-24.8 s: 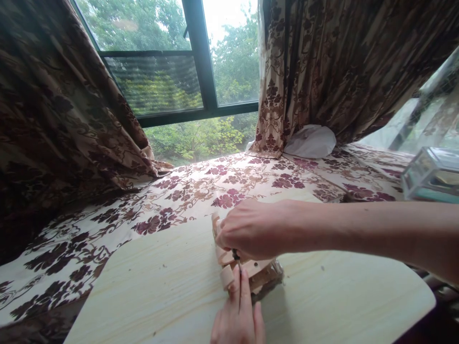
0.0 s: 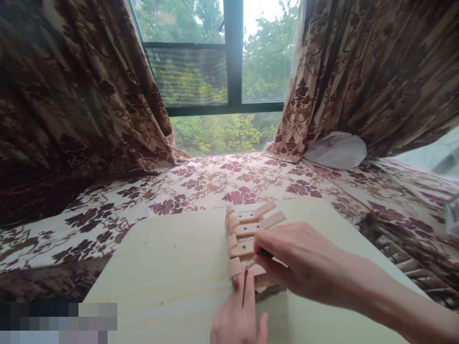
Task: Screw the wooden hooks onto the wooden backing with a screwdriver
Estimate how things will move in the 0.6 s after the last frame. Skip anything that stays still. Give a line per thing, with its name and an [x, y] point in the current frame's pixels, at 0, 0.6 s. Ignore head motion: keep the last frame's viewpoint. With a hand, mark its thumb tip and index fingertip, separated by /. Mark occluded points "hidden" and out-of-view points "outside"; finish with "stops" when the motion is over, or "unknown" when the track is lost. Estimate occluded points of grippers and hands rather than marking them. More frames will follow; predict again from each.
left hand: [245, 318]/[248, 278] [256, 318]/[251, 278]

